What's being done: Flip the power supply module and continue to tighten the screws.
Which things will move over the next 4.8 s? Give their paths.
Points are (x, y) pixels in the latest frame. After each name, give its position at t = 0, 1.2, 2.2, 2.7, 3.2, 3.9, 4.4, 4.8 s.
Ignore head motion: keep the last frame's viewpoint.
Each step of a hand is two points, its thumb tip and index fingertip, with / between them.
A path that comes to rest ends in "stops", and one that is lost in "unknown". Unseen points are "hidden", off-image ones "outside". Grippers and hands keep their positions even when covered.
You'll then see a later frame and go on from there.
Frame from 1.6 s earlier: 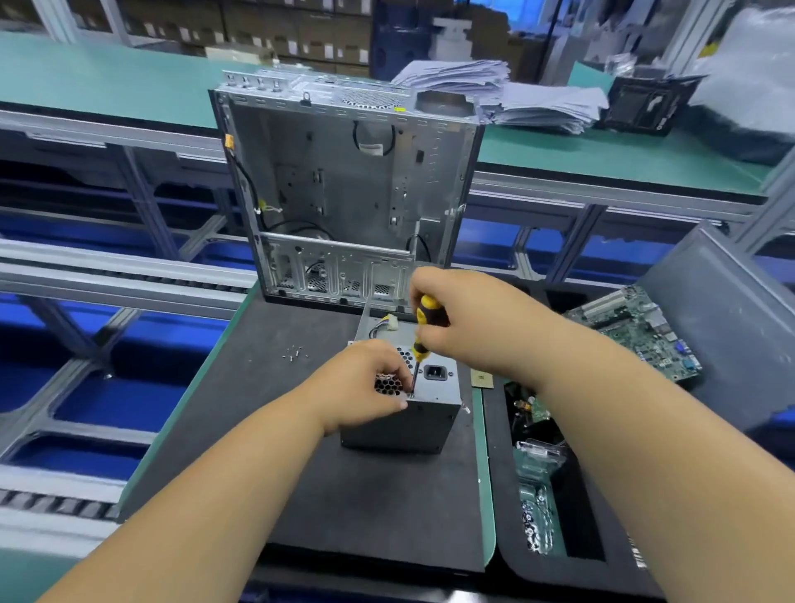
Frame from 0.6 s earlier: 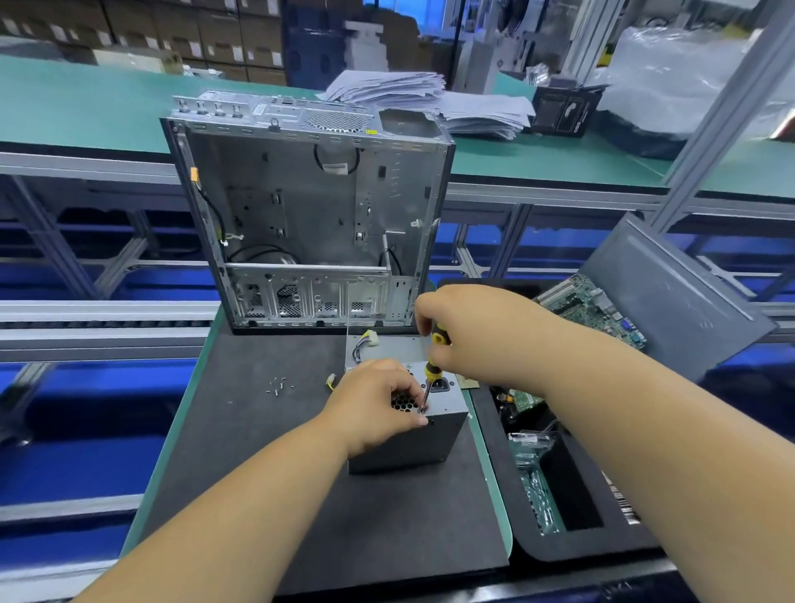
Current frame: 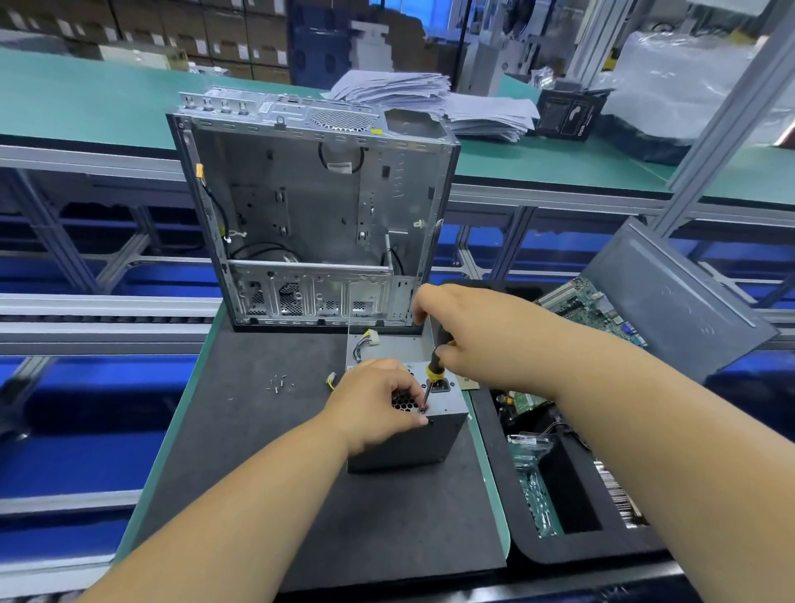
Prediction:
yellow and black screwdriver: (436, 366) (436, 371) (435, 363) (437, 364) (430, 325) (352, 316) (357, 317) (367, 310)
left hand: (429, 421)/(425, 410) (399, 384)/(399, 360) (358, 377)/(354, 398) (359, 378)/(359, 400) (350, 367)/(352, 402) (266, 390)/(268, 387) (280, 384)/(279, 384) (274, 379)/(278, 380)
right hand: (442, 341)/(421, 321) (434, 340)/(436, 330) (427, 339)/(443, 335) (423, 337)/(453, 331) (437, 300)/(445, 303) (375, 309)/(367, 308) (379, 310)/(370, 309) (390, 304)/(379, 302)

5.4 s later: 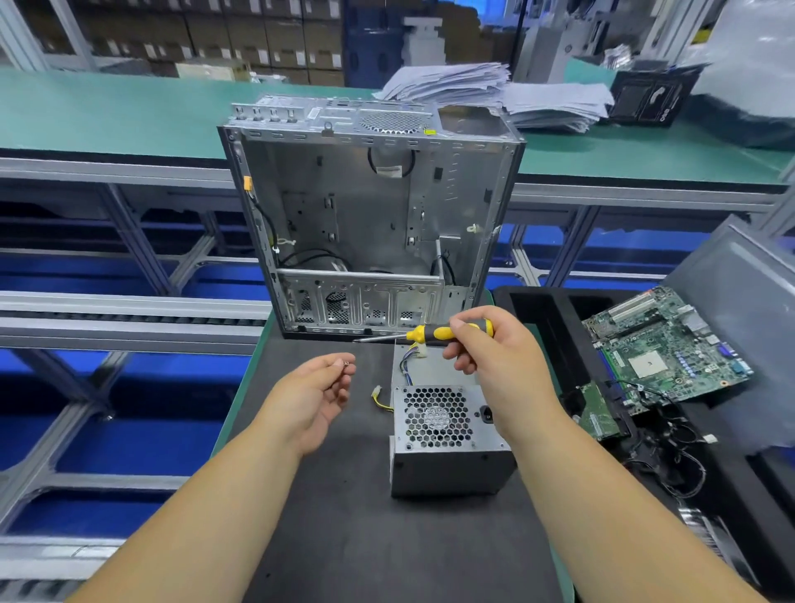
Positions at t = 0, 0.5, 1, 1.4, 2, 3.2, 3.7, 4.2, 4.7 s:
yellow and black screwdriver: (429, 333) (460, 357) (496, 364) (484, 370) (438, 393) (422, 397) (418, 398) (433, 402) (417, 402)
small silver screw: (347, 362) (376, 363) (403, 368) (414, 418) (410, 443) stops
left hand: (343, 364)/(354, 358) (370, 365)/(382, 361) (397, 375)/(407, 365) (407, 410)/(421, 389) (396, 443)/(409, 437) (400, 451)/(411, 441) stops
right hand: (456, 321)/(450, 322) (487, 343)/(481, 344) (522, 340)/(520, 353) (492, 339)/(506, 331) (427, 367)/(432, 350) (399, 364)/(391, 335) (410, 369)/(403, 351) (404, 328)/(464, 358) (396, 379)/(425, 360)

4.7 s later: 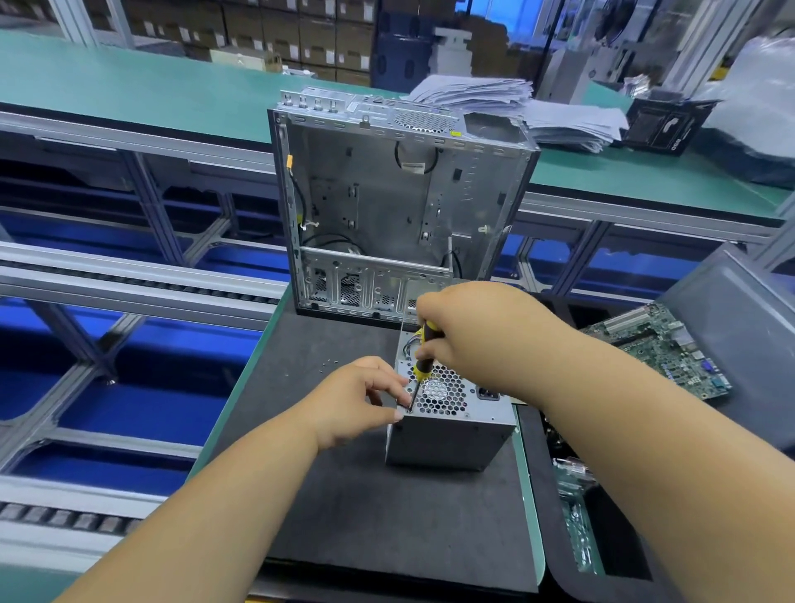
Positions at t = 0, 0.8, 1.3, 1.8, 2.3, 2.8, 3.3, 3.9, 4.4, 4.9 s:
yellow and black screwdriver: (424, 362) (427, 367) (417, 360) (416, 361) (432, 323) (414, 301) (421, 303) (438, 292) (442, 302) (446, 309)
small silver screw: hidden hidden hidden hidden hidden hidden hidden (353, 333) (381, 325) (386, 325)
left hand: (403, 414)/(413, 404) (403, 414)/(413, 403) (402, 414)/(412, 404) (403, 415)/(412, 403) (373, 372)/(383, 353) (329, 376)/(331, 369) (339, 364)/(339, 364) (347, 334)/(359, 330) (372, 325)/(383, 329) (379, 326)/(389, 326)
right hand: (407, 340)/(434, 327) (413, 333)/(458, 338) (407, 341)/(416, 334) (395, 343)/(421, 333) (428, 293)/(440, 299) (428, 294)/(420, 292) (435, 298)/(428, 294) (454, 280)/(452, 284) (459, 287)/(457, 293) (463, 299)/(460, 300)

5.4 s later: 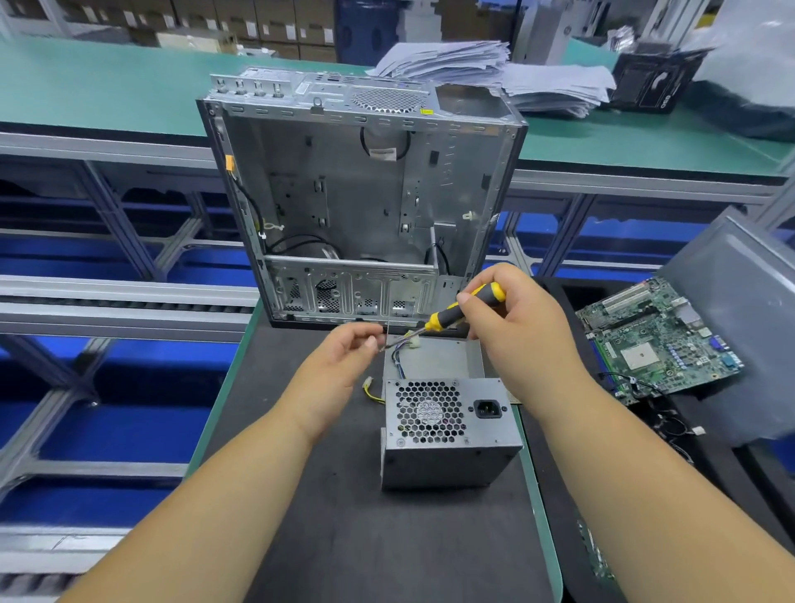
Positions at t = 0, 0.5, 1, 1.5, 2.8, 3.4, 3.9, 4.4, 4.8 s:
yellow and black screwdriver: (450, 316) (421, 328) (400, 327) (394, 328) (387, 337) (394, 340) (400, 356) (398, 348) (402, 347)
small silver screw: (384, 347) (395, 384) (396, 382) (394, 384) (393, 387) stops
left hand: (372, 342)/(384, 331) (392, 391)/(396, 383) stops
right hand: (464, 294)/(466, 302) (426, 308)/(433, 311) (402, 312)/(402, 309) (409, 308)/(395, 316) (385, 308)/(391, 301) (398, 305)/(400, 299) (382, 291)/(435, 322) (393, 324)/(408, 311) (390, 312)/(415, 304)

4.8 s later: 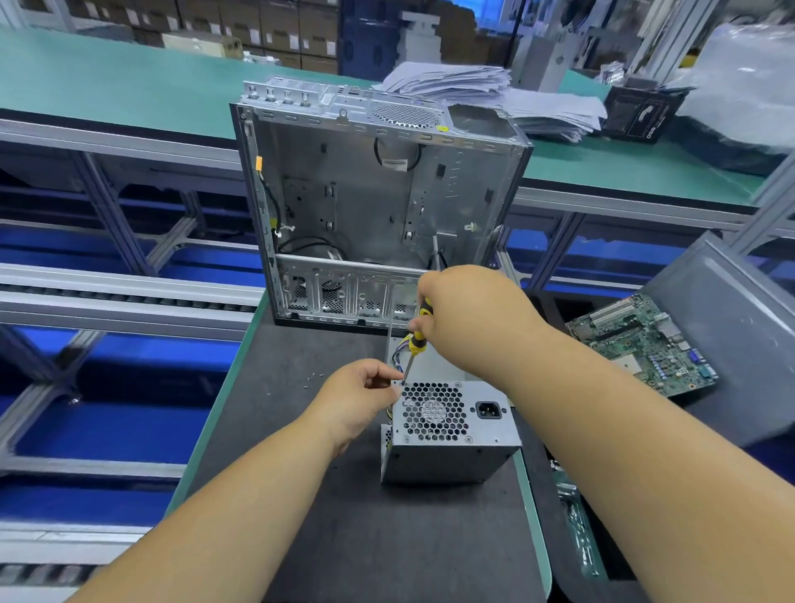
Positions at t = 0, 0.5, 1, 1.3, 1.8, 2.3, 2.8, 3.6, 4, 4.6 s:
yellow and black screwdriver: (419, 338) (480, 332) (529, 443) (526, 458) stops
grey power supply module with cables: (451, 433) (450, 433) (451, 433) (448, 436) (452, 437) (449, 451) (451, 480) (445, 476) stops
left hand: (400, 388)/(403, 377) (400, 385)/(406, 382) (397, 379)/(401, 382) (398, 381)/(405, 386) (411, 412)/(417, 398) (412, 468)/(423, 427) (414, 539)/(420, 500) (417, 455)/(430, 449) (451, 463)/(460, 458) (444, 468)/(455, 460)
right hand: (404, 309)/(427, 302) (505, 316)/(510, 326) (528, 449)/(535, 441) (527, 471)/(535, 463) (492, 408)/(507, 413) (493, 463)/(518, 450) (518, 490)/(516, 489) (493, 488)/(497, 490) (477, 499)/(486, 495) (483, 501)/(482, 495)

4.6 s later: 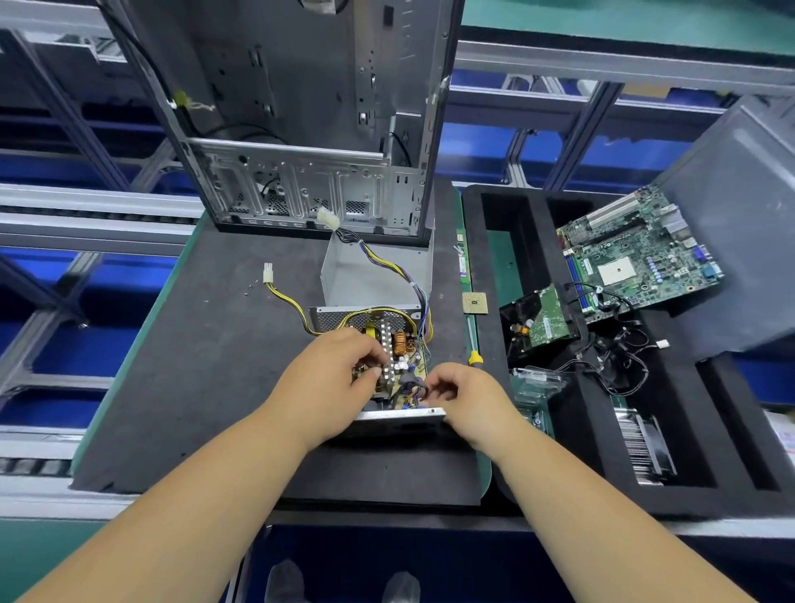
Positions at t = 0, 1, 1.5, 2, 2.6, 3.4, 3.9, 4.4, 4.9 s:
grey power supply module with cables: (388, 377) (386, 375) (386, 373) (372, 378) (351, 390) (358, 383) (339, 404) (334, 401) (326, 400)
left hand: (375, 369)/(386, 362) (372, 366)/(387, 362) (372, 362)/(383, 346) (354, 320)/(337, 306) (300, 342)/(284, 321) (334, 324)/(319, 323) (303, 352)/(281, 353) (293, 363)/(273, 356) (275, 386)/(253, 383)
right hand: (429, 405)/(424, 399) (433, 402)/(425, 400) (429, 401)/(423, 401) (440, 349)/(434, 358) (372, 315)/(373, 261) (394, 287)/(394, 283) (363, 282)/(362, 264) (332, 242)/(330, 253) (239, 283)/(239, 284)

